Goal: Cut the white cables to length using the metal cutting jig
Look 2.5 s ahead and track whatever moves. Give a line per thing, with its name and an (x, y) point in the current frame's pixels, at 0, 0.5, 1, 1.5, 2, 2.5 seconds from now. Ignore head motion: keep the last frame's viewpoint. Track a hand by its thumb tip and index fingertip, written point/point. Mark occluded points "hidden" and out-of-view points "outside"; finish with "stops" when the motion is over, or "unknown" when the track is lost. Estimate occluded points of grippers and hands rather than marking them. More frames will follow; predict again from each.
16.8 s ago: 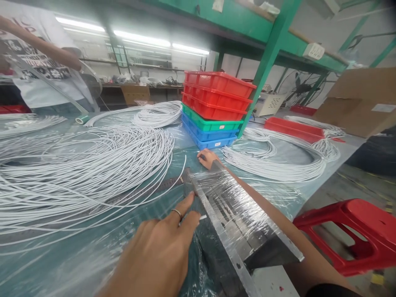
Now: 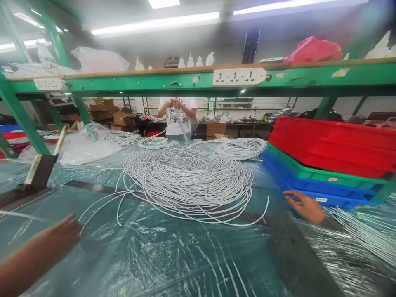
white cable: hidden hidden (201, 232) (312, 251) (318, 261) (321, 263)
right hand: (288, 196)/(282, 198) (285, 201)/(279, 199) stops

